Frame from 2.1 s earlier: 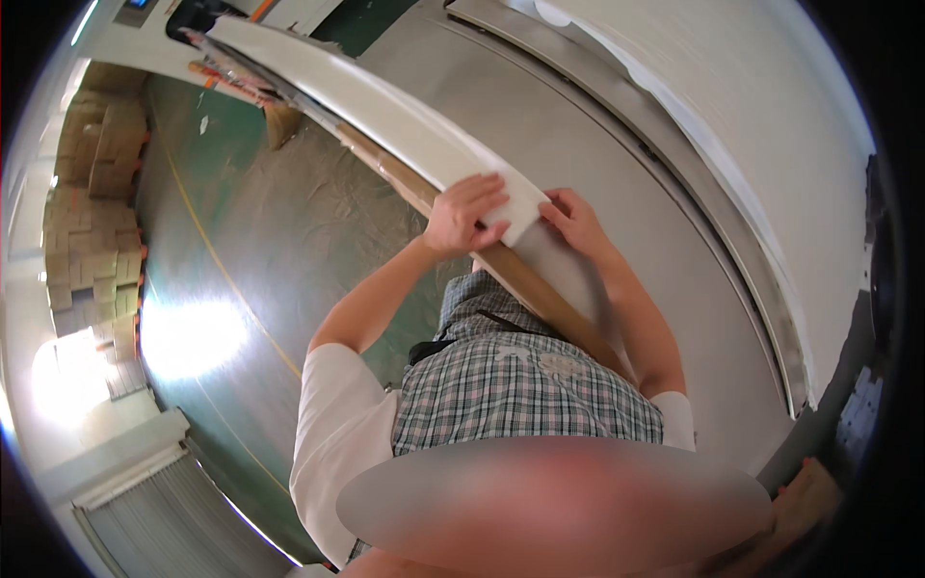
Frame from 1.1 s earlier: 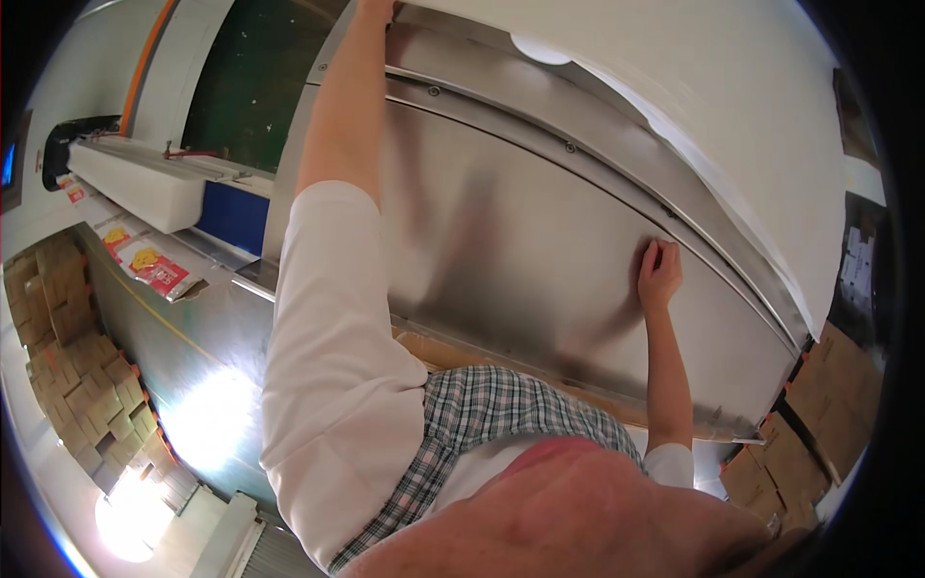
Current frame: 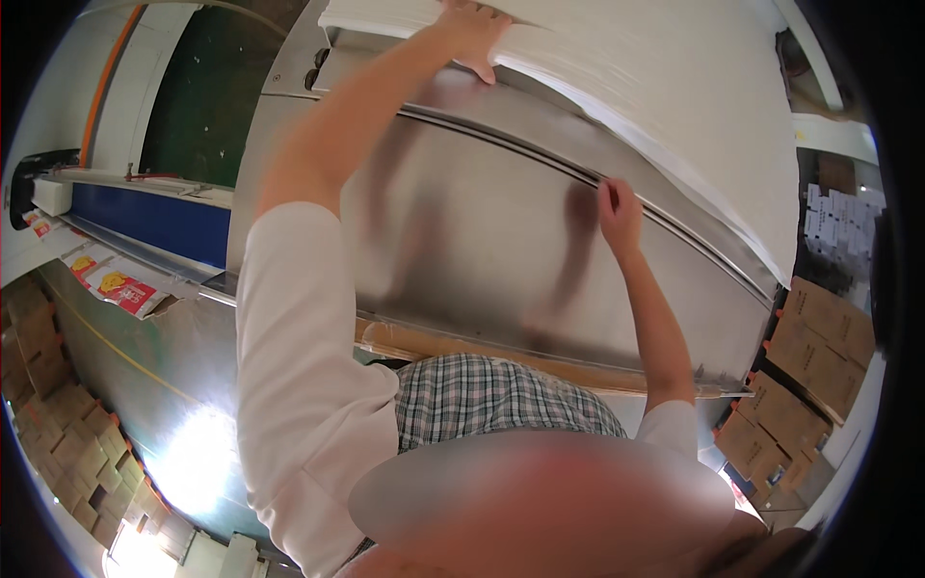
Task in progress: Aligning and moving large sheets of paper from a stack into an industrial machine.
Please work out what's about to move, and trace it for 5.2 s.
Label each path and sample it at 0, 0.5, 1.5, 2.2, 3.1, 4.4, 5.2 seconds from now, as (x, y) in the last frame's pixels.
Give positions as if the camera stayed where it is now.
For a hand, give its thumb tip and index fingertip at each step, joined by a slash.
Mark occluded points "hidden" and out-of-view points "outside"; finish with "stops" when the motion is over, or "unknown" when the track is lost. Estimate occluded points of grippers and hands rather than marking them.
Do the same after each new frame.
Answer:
long white bundle of folded paper: (593, 84) (568, 73) (664, 166) (680, 213) (596, 318) (587, 278) (532, 262)
left hand: (485, 73)/(508, 24) (477, 74)/(498, 23) (351, 66)/(375, 18) (328, 35)/outside (298, 271)/(308, 219) (546, 324)/(558, 298) (427, 173)/(416, 168)
right hand: (602, 182)/(605, 180) (599, 71)/(607, 74) (763, 270)/(771, 242) (795, 315)/(808, 305) (740, 363)/(741, 347) (605, 295)/(608, 285) (516, 306)/(499, 298)

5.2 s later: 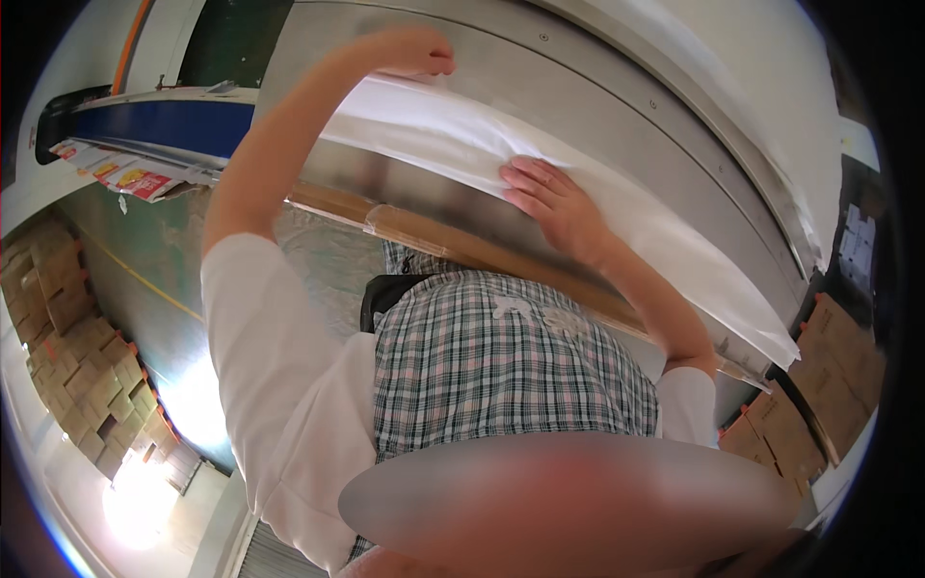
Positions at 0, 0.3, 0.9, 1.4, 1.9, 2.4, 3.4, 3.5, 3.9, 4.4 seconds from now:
long white bundle of folded paper: (556, 171) (548, 186) (556, 178) (558, 195) (631, 202) (671, 226) (651, 228) (681, 245) (579, 219) (471, 170)
left hand: (448, 66)/(439, 65) (442, 96)/(421, 100) (326, 52)/(324, 49) (350, 93)/(349, 91) (406, 105)/(388, 88) (507, 127)/(475, 107) (498, 138)/(466, 123) (525, 124)/(499, 112) (486, 165)/(468, 135) (518, 203)/(500, 177)
right hand: (532, 205)/(514, 192) (533, 210)/(510, 197) (544, 200)/(515, 179) (641, 255)/(643, 234) (761, 305)/(767, 297) (797, 322)/(803, 320) (776, 266)/(774, 259) (791, 300)/(793, 295) (755, 312)/(755, 291) (688, 277)/(677, 257)

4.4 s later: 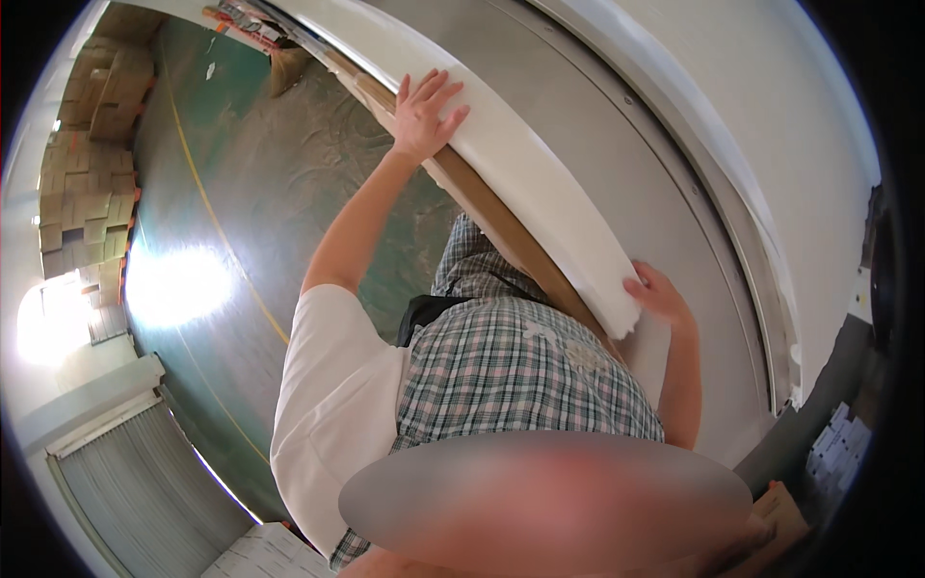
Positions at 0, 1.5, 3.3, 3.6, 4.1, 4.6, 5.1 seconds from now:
long white bundle of folded paper: (455, 104) outside outside outside outside hidden hidden
long white bundle of folded paper: hidden hidden (624, 13) (632, 26) (614, 26) (678, 87) (711, 140)
left hand: (465, 108)/(460, 85) outside outside (558, 4)/outside (545, 5)/outside outside outside
right hand: (627, 281)/(623, 266) (623, 144)/(627, 147) (626, 145)/(629, 148) (621, 69)/(625, 73) (661, 41)/(673, 58) (741, 158)/(759, 163) (783, 370)/(804, 333)

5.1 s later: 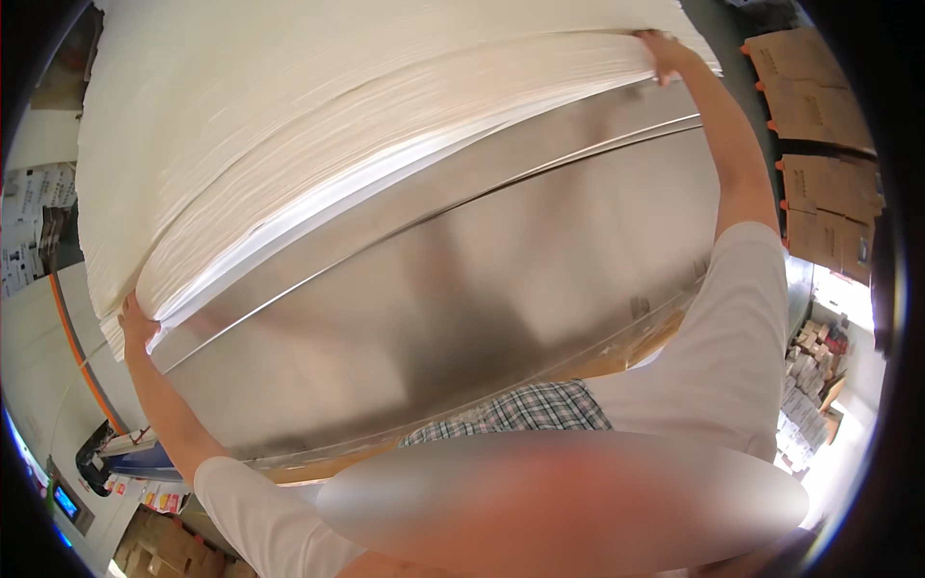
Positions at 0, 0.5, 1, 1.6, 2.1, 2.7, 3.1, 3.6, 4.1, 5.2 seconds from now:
long white bundle of folded paper: (369, 133) (389, 129) (405, 273) (458, 351) (426, 283) (414, 317) (355, 328) (279, 354) (291, 366) (389, 329)
left hand: (154, 330)/(135, 289) (137, 327)/(112, 300) (158, 386)/(131, 373) (243, 438)/(224, 420) (208, 360)/(212, 342) (367, 382)/(368, 372) (255, 373)/(241, 365) (175, 394)/(164, 388) (213, 351)/(213, 349) (193, 407)/(193, 406)
right hand: (663, 85)/(632, 36) (676, 61)/(672, 31) (731, 143)/(737, 121) (707, 225)/(705, 203) (707, 174)/(683, 162) (543, 261)/(524, 248) (430, 318)/(406, 318) (319, 362)/(309, 368) (344, 373)/(325, 378) (539, 264)/(524, 249)

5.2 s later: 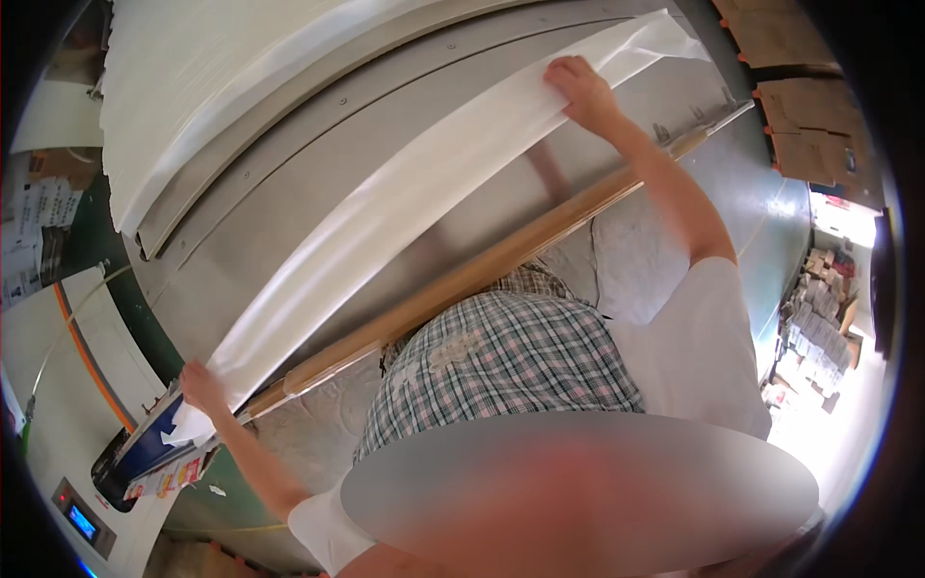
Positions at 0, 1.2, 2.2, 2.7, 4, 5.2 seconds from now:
long white bundle of folded paper: (426, 176) (444, 146) (505, 105) (486, 115) (277, 310) (98, 468)
left hand: (198, 355)/(198, 358) (273, 250)/(259, 259) (275, 247)/(264, 261) (276, 247)/(263, 260) (319, 298)/(300, 298) (135, 236)/(144, 238)
right hand: (563, 97)/(547, 77) (683, 21)/(686, 22) (665, 17)/(668, 20) (632, 19)/(639, 18) (460, 155)/(450, 145) (350, 131)/(356, 128)

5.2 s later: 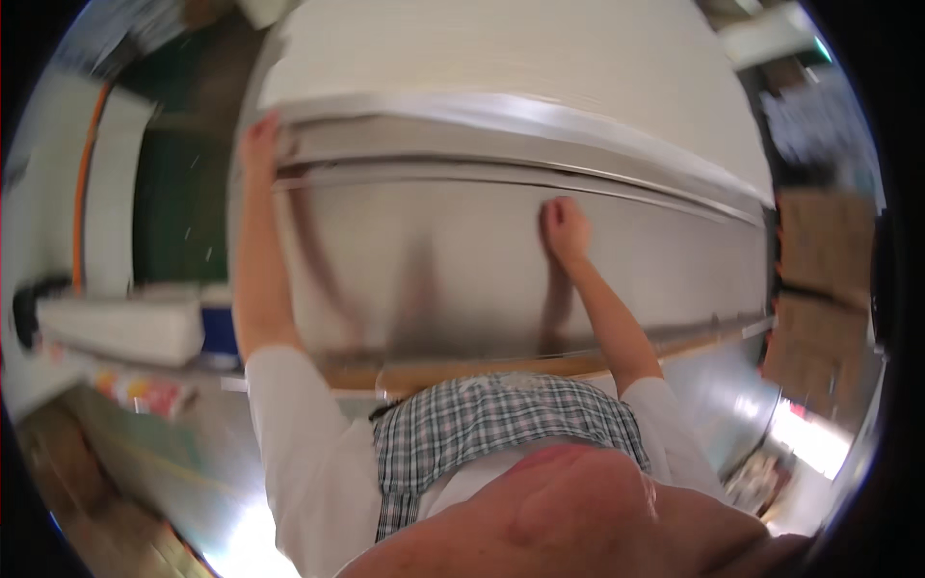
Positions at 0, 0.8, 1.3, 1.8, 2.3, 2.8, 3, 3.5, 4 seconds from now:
long white bundle of folded paper: hidden hidden hidden (492, 72) (504, 80) (515, 92) (522, 100) (579, 117) (633, 140)
left hand: (270, 115)/(268, 125) (263, 117)/(257, 116) (267, 69)/(270, 65) (269, 83)/(277, 81) (332, 70)/(313, 78) (418, 125)/(419, 73) (415, 130)/(417, 80) (351, 133)/(356, 73) (295, 150)/(302, 97)
right hand: (548, 203)/(550, 203) (549, 203)/(552, 202) (552, 208)/(554, 207) (552, 207)/(555, 206) (551, 207)/(553, 207) (497, 120)/(495, 110) (446, 85)/(443, 77) (663, 129)/(667, 118) (742, 199)/(734, 165)

